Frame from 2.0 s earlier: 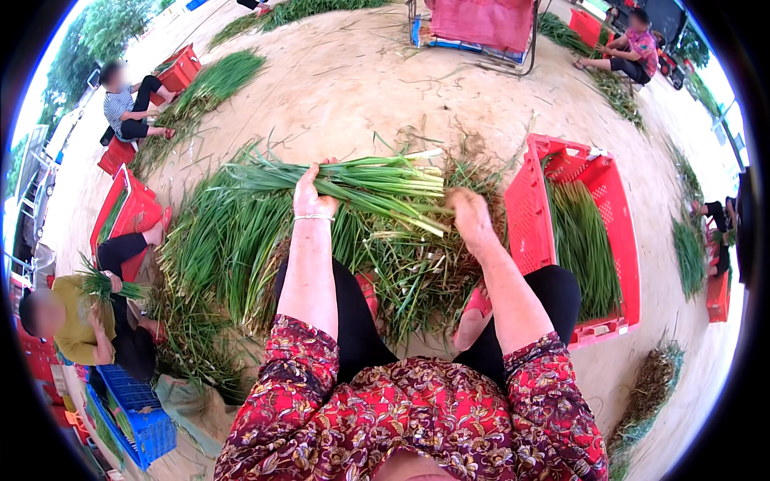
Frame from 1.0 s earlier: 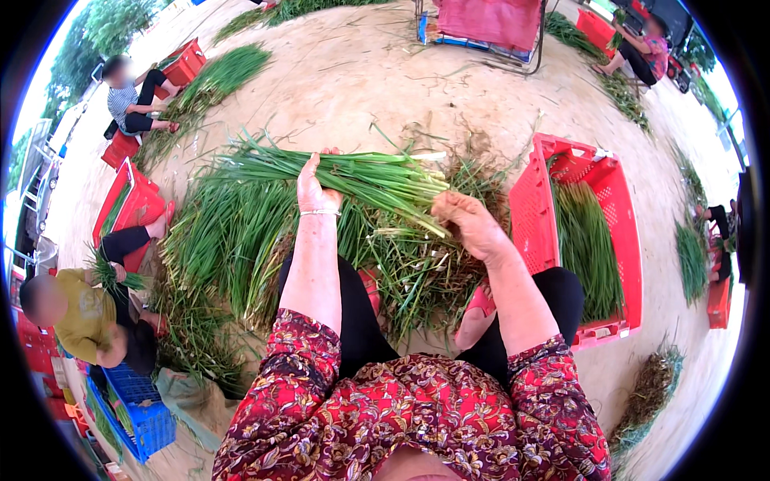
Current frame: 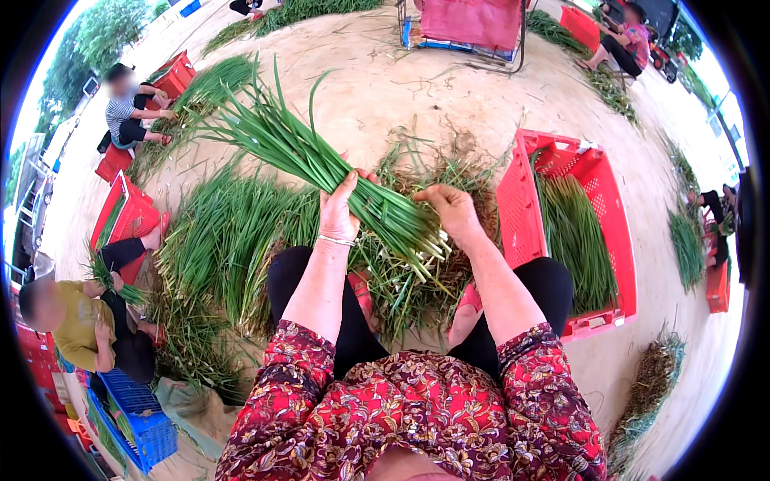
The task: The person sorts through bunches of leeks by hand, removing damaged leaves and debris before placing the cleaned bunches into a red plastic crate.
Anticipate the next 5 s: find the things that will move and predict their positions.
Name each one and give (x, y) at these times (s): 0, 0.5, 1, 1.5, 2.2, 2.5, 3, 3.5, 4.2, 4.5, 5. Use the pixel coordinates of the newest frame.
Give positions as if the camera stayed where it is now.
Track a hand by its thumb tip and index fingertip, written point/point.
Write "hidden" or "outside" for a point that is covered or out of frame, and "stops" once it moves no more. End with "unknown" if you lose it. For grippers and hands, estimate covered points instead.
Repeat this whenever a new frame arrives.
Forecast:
bunch of green leeks: (334, 177) (307, 197) (433, 198) (444, 221) (411, 237) (381, 195) (423, 205) (419, 211) (388, 209) (391, 208) (401, 211)
left hand: (353, 173)/(347, 156) (293, 176)/(287, 163) (439, 246)/(435, 227) (410, 260)/(394, 216) (368, 194)/(415, 183) (396, 199)/(405, 185) (428, 257)/(434, 242) (424, 257)/(437, 235) (399, 239)/(412, 219) (404, 239)/(414, 220) (407, 242)/(420, 225)
right hand: (426, 192)/(419, 195) (464, 200)/(479, 180) (426, 229)/(432, 185) (435, 200)/(446, 196) (423, 266)/(412, 261) (440, 299)/(415, 267) (479, 172)/(487, 129) (487, 189)/(486, 177) (616, 148)/(616, 138) (485, 174)/(484, 162) (460, 202)/(461, 199)

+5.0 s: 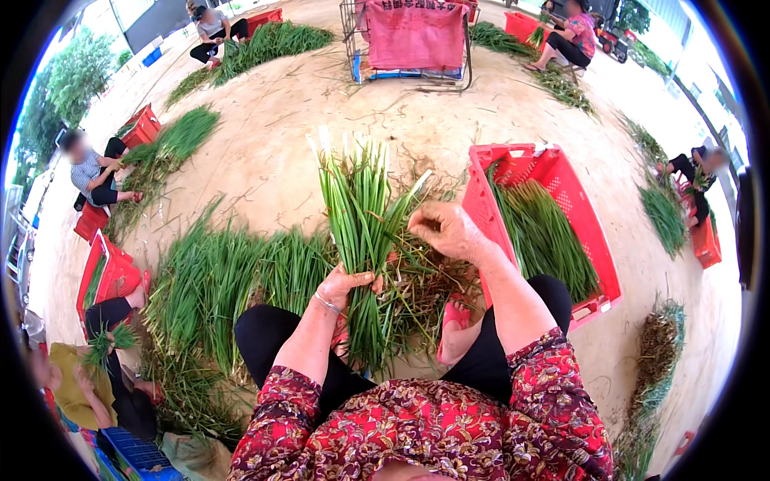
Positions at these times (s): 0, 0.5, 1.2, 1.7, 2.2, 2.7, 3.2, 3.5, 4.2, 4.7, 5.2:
bunch of green leeks: (363, 247) (374, 250) (346, 246) (348, 245) (378, 254) (380, 253) (371, 251) (369, 250) (375, 248) (381, 248) (375, 249)
left hand: (373, 274)/(385, 256) (382, 285)/(393, 264) (358, 270)/(372, 257) (362, 269)/(369, 256) (387, 291)/(394, 273) (390, 291)/(395, 274) (382, 275)/(386, 259) (382, 272)/(385, 259) (383, 272)/(387, 258) (387, 277)/(390, 263) (384, 276)/(387, 257)
right hand: (417, 229)/(417, 227) (426, 216)/(426, 204) (536, 154)/(530, 146) (473, 179)/(462, 163) (468, 171)/(460, 171) (419, 205)/(425, 187) (413, 218)/(413, 214) (454, 188)/(446, 187) (428, 203)/(427, 210) (416, 208)/(433, 200) (429, 195)/(433, 199)

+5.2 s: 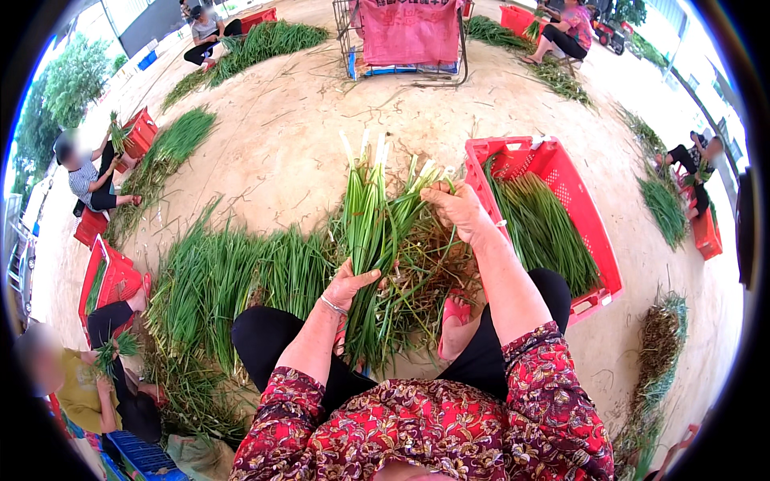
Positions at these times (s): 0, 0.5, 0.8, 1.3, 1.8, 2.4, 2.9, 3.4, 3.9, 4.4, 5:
bunch of green leeks: (371, 247) (345, 248) (344, 245) (367, 248) (350, 246) (384, 252) (372, 250) (390, 251) (390, 255) (382, 251) (395, 255)
left hand: (381, 273)/(384, 254) (358, 256)/(356, 244) (360, 259)/(355, 243) (376, 278)/(376, 258) (361, 258)/(364, 244) (388, 285)/(389, 264) (379, 275)/(377, 255) (393, 283)/(387, 261) (395, 286)/(388, 257) (393, 282)/(381, 245) (410, 286)/(392, 240)
right hand: (424, 191)/(428, 195) (545, 136)/(537, 150) (423, 220)/(419, 205) (424, 199)/(420, 191) (522, 149)/(517, 151) (426, 203)/(419, 201) (432, 208)/(429, 218) (416, 204)/(420, 191) (402, 230)/(400, 228) (500, 210)/(494, 227) (399, 222)/(405, 207)

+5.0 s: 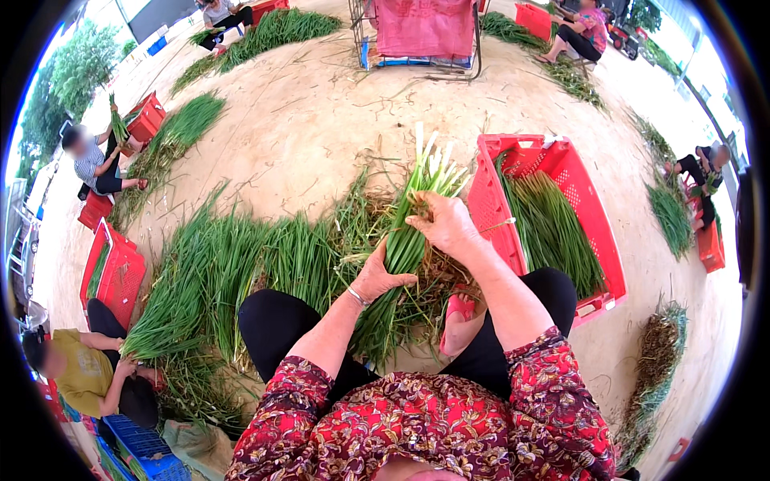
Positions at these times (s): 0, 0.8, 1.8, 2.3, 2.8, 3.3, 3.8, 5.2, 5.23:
bunch of green leeks: (404, 247) (390, 237) (400, 242) (397, 241) (402, 243) (402, 244) (398, 239) (382, 242) (380, 242)
left hand: (418, 279)/(402, 231) (403, 267)/(390, 224) (404, 273)/(407, 251) (395, 268)/(410, 251) (402, 271)/(412, 255) (404, 275)/(414, 255) (394, 265)/(401, 250) (374, 277)/(390, 257) (373, 276)/(389, 257)
right hand: (410, 214)/(418, 199) (446, 308)/(434, 303) (424, 203)/(422, 198) (422, 204)/(421, 205) (431, 196)/(428, 185) (440, 187)/(438, 177) (484, 176)/(484, 183) (433, 197)/(435, 193) (433, 196)/(435, 191)

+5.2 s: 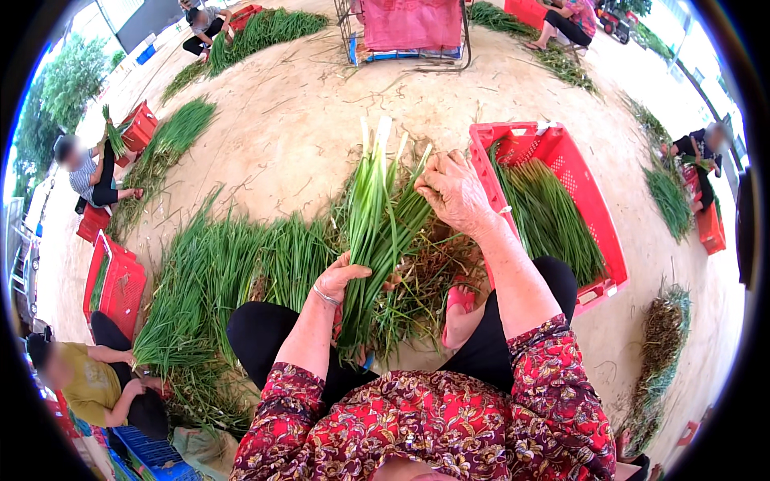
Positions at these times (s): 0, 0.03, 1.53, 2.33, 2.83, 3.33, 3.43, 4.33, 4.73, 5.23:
bunch of green leeks: (375, 238) (374, 239) (353, 229) (363, 231) (378, 235) (368, 231) (367, 232) (362, 240) (377, 240) (362, 239)
left hand: (369, 274)/(385, 253) (368, 273)/(384, 253) (366, 253)/(359, 232) (374, 259)/(370, 236) (381, 268)/(380, 244) (376, 261)/(369, 231) (376, 261)/(368, 231) (365, 256)/(362, 232) (380, 269)/(381, 243) (358, 265)/(362, 235)
right hand: (425, 190)/(426, 186) (425, 189)/(427, 184) (452, 173)/(449, 165) (414, 202)/(417, 197) (431, 184)/(433, 179) (440, 207)/(435, 203) (439, 203)/(433, 198) (403, 236)/(408, 238) (392, 226)/(389, 213) (387, 243)/(390, 254)

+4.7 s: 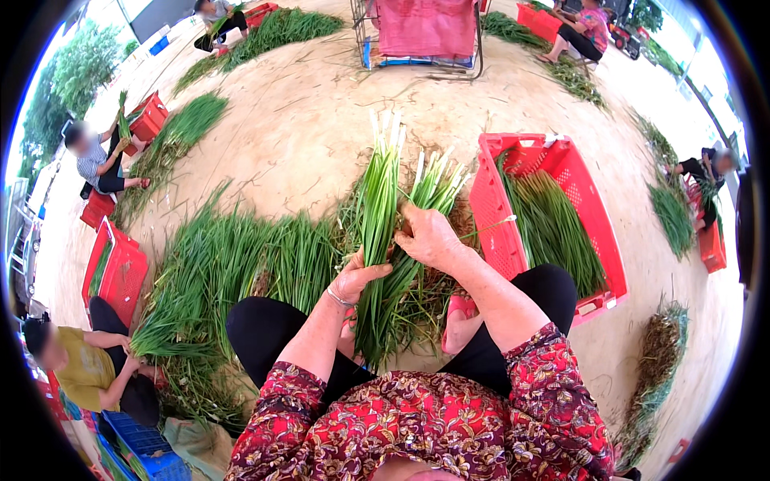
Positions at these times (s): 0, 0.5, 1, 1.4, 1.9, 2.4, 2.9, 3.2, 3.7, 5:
bunch of green leeks: (385, 240) (370, 239) (383, 243) (377, 241) (371, 238) (382, 237) (368, 236) (356, 229) (379, 234) (379, 235)
left hand: (387, 269)/(389, 244) (365, 265)/(370, 235) (378, 277)/(389, 250) (376, 271)/(382, 244) (376, 264)/(371, 240) (385, 273)/(383, 247) (372, 270)/(367, 241) (364, 256)/(355, 228) (379, 270)/(376, 237) (386, 264)/(378, 224)
right hand: (401, 227)/(398, 214) (396, 242)/(399, 253) (400, 218)/(400, 213) (397, 231)/(398, 235) (451, 232)/(453, 243) (445, 187)/(445, 176) (444, 188)/(444, 190) (437, 226)/(434, 225) (429, 194)/(430, 192) (401, 221)/(406, 216)

